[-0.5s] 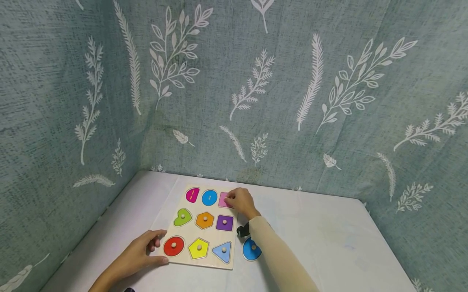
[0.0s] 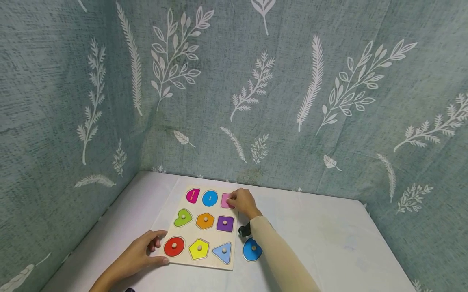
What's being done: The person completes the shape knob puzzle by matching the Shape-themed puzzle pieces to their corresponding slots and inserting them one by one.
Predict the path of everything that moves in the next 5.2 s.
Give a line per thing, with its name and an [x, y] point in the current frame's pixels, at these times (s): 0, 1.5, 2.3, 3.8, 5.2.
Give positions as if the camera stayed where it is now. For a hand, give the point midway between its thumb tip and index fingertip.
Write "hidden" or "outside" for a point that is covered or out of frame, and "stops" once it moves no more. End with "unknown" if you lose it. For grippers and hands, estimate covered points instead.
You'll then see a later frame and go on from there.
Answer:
blue oval puzzle piece: [252, 250] [252, 250] [252, 249] [246, 231] [223, 211]
right hand: [222, 200] [250, 234] [248, 248] [241, 231] [219, 210]

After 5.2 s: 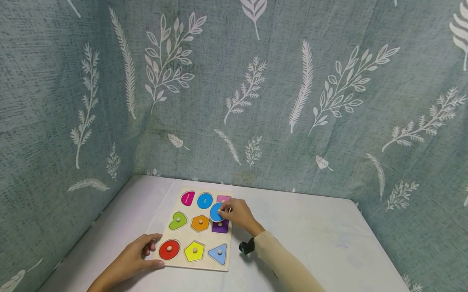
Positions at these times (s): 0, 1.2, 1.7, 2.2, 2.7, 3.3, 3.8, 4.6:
blue oval puzzle piece: [218, 213] [208, 205] [205, 204] [204, 202] stops
right hand: [214, 211] [204, 204] [201, 204] [200, 201] [199, 198] [200, 199] [209, 201] [249, 225]

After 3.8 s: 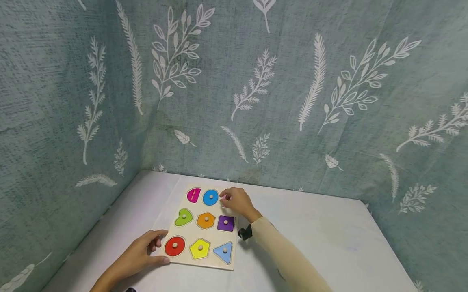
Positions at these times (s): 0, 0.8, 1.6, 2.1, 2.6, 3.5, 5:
magenta semicircle puzzle piece: [290, 262] [290, 262] [290, 262] [290, 262] [287, 268] [276, 258] [248, 230]
right hand: [215, 199] [256, 224] [284, 258] [287, 264] [282, 264] [271, 253] [244, 226]

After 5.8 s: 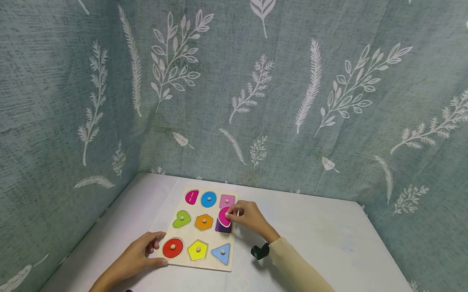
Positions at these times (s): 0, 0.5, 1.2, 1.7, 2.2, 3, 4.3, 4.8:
magenta semicircle puzzle piece: [225, 217] [214, 213] [203, 209] [199, 207] [197, 203] [193, 200] stops
right hand: [221, 215] [210, 211] [199, 207] [195, 205] [193, 201] [188, 200] [187, 197] [185, 198]

